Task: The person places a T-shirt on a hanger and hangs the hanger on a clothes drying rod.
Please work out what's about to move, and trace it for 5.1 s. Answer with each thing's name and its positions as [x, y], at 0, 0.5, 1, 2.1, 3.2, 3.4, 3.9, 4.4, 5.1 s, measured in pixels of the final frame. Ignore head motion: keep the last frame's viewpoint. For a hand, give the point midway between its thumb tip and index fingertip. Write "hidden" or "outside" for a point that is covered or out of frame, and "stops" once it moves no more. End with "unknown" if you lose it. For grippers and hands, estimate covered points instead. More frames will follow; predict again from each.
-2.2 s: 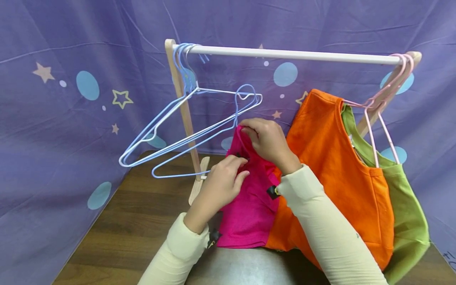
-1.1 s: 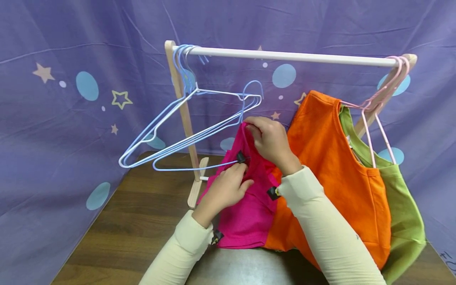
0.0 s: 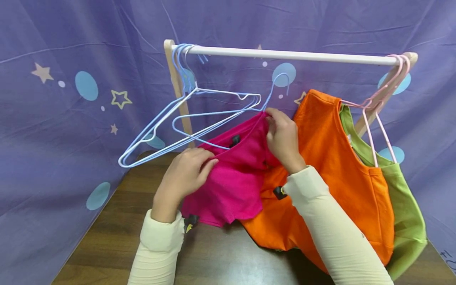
magenta T-shirt: [232, 176] [226, 173] [224, 173] [231, 180] [226, 178] [224, 177] [223, 179] [223, 181] [221, 185]
light blue hanger: [259, 112] [263, 115] [265, 118] [244, 132] [252, 128] [252, 127] [249, 127] [246, 129] [235, 135]
left hand: [210, 161] [201, 160] [195, 158] [210, 158] [193, 154] [192, 151] [193, 143] [201, 143] [199, 144]
right hand: [262, 114] [266, 118] [269, 119] [248, 131] [256, 127] [256, 127] [252, 128] [250, 128] [239, 134]

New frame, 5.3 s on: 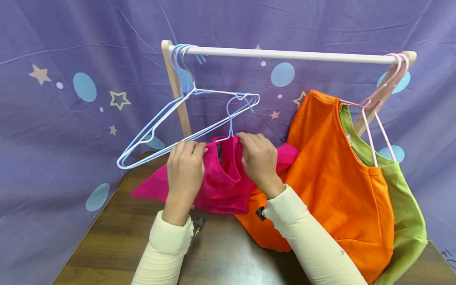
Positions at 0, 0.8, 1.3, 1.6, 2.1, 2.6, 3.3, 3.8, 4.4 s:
magenta T-shirt: [221, 185] [218, 178] [215, 177] [215, 173] [213, 172] [214, 174] [214, 179] [215, 180] [218, 180]
light blue hanger: [231, 136] [211, 129] [204, 128] [200, 126] [196, 126] [206, 129] [215, 133] [214, 132] [219, 133]
left hand: [197, 145] [178, 140] [171, 141] [167, 140] [163, 140] [171, 142] [182, 146] [182, 146] [186, 145]
right hand: [235, 135] [256, 140] [266, 131] [275, 125] [277, 129] [258, 124] [251, 137] [250, 137] [243, 135]

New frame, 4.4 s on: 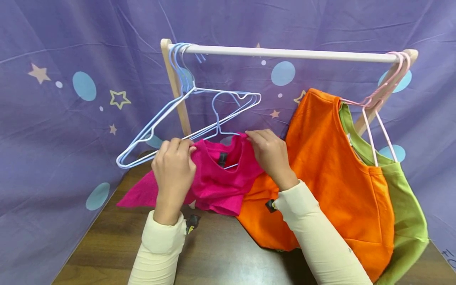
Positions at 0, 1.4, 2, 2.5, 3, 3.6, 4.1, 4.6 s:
magenta T-shirt: [217, 180] [224, 183] [224, 182] [223, 179] [226, 182] [231, 181] [235, 185] [235, 187]
light blue hanger: [219, 132] [240, 139] [240, 138] [236, 136] [244, 137] [252, 136] [261, 141] [262, 143]
left hand: [185, 145] [196, 154] [194, 148] [191, 147] [199, 149] [209, 151] [218, 157] [220, 163]
right hand: [242, 134] [260, 144] [261, 146] [265, 145] [268, 142] [248, 146] stops

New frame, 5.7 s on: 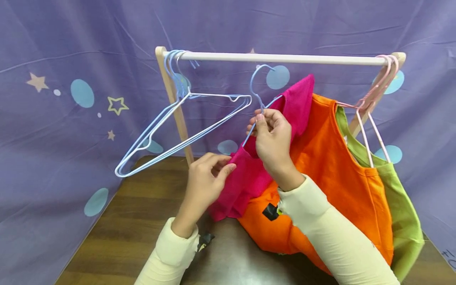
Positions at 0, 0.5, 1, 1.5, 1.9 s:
magenta T-shirt: [249, 170] [259, 162] [264, 158] [273, 155] [292, 151]
light blue hanger: [263, 109] [277, 100] [292, 92] [314, 83] [335, 79]
left hand: [228, 163] [212, 155] [189, 151] [183, 153] [182, 150]
right hand: [251, 114] [264, 105] [279, 98] [303, 88] [327, 84]

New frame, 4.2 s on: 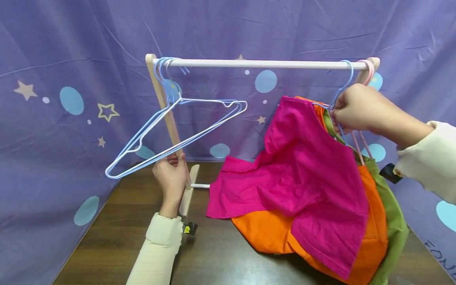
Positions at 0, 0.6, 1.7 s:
magenta T-shirt: [303, 174] [301, 175] [291, 182]
right hand: [327, 119] [330, 113] [276, 142]

